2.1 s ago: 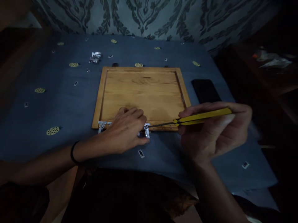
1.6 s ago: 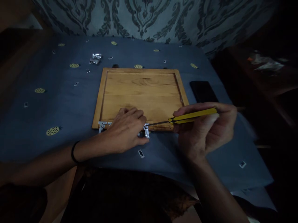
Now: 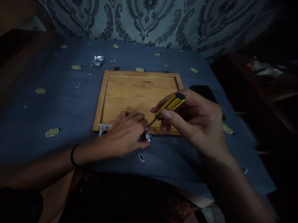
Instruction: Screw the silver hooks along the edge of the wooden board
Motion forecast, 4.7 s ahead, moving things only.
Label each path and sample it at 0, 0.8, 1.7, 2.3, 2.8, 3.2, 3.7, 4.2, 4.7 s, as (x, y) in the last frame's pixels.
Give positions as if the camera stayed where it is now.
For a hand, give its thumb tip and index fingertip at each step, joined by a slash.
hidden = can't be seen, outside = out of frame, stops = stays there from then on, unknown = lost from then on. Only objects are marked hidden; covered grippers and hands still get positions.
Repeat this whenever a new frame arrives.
yellow and black screwdriver: (168, 107) (184, 107) (177, 114) (198, 106) (183, 108) (177, 110) (174, 110) (181, 113) (182, 111)
right hand: (156, 113)/(161, 112) (178, 104)/(177, 105) (170, 117)/(167, 113) (190, 106)/(184, 103) (177, 109)/(174, 105) (171, 110)/(170, 107) (174, 111)/(167, 99) (172, 114)/(178, 114) (173, 111)/(177, 112)

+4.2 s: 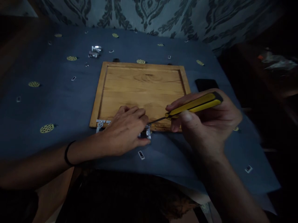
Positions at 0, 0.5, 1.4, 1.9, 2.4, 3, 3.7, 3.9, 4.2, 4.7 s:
yellow and black screwdriver: (187, 108) (189, 105) (184, 107) (191, 103) (185, 104) (180, 103) (192, 103) (188, 106) (185, 106) (180, 107)
right hand: (178, 109)/(184, 109) (179, 105)/(183, 106) (177, 110)/(176, 98) (185, 103)/(180, 95) (178, 104)/(176, 97) (178, 107)/(172, 92) (183, 103)/(190, 103) (177, 105)/(184, 106) (173, 107)/(183, 107) (166, 110)/(171, 103)

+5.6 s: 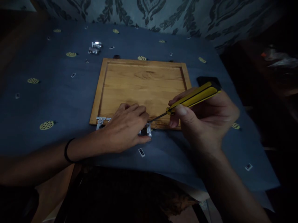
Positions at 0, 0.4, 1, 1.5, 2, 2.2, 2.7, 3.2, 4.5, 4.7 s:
yellow and black screwdriver: (187, 102) (186, 103) (190, 105) (193, 103) (187, 103) (188, 106) (204, 101) (190, 105) (205, 101) (196, 104)
right hand: (171, 104)/(181, 104) (174, 106)/(178, 99) (178, 105)/(181, 105) (179, 103)/(182, 106) (179, 105)/(175, 94) (176, 109)/(174, 103) (190, 99)/(188, 98) (176, 105)/(178, 103) (185, 104)/(185, 108) (181, 106)/(181, 113)

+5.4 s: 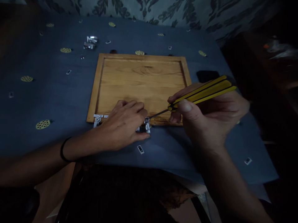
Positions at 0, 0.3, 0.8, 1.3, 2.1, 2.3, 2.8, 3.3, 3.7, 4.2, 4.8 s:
yellow and black screwdriver: (193, 98) (188, 100) (184, 101) (187, 101) (192, 98) (217, 83) (206, 92) (199, 95) (189, 97) (189, 100) (215, 94)
right hand: (176, 99)/(178, 109) (169, 101)/(174, 109) (168, 107)/(170, 100) (163, 106)/(177, 103) (176, 102)/(181, 96) (211, 77)/(201, 77) (207, 85)/(193, 90) (191, 93)/(184, 94) (179, 100)/(173, 89) (169, 106)/(180, 107) (205, 90)/(207, 101)

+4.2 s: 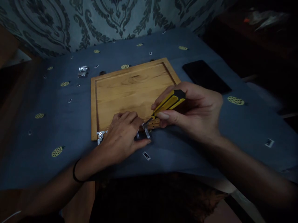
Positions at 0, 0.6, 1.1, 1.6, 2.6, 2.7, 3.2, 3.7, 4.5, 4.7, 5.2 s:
yellow and black screwdriver: (165, 105) (177, 98) (169, 102) (158, 107) (155, 101) (155, 101) (170, 88) (158, 99) (158, 105) (158, 109) (158, 106)
right hand: (149, 115)/(162, 112) (165, 100)/(178, 103) (154, 110)/(172, 107) (148, 118)/(149, 107) (140, 115)/(158, 107) (141, 114)/(157, 106) (160, 90)/(159, 82) (148, 101)/(152, 99) (146, 110)/(153, 107) (146, 116)/(150, 109) (143, 118)/(155, 107)

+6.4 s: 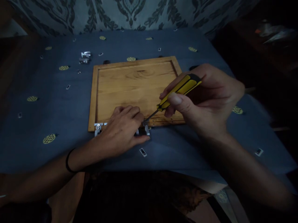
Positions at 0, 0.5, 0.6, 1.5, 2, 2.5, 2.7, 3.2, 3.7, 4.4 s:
yellow and black screwdriver: (175, 95) (172, 99) (169, 99) (187, 83) (170, 93) (167, 97) (168, 102) (191, 84) (172, 95) (167, 101)
right hand: (160, 95)/(174, 98) (157, 103)/(164, 94) (159, 106)/(159, 98) (175, 83)/(190, 89) (160, 97)/(176, 97) (155, 109)/(156, 100) (152, 112)/(161, 107) (174, 87)/(176, 88) (153, 102)/(166, 103) (149, 115)/(162, 113)

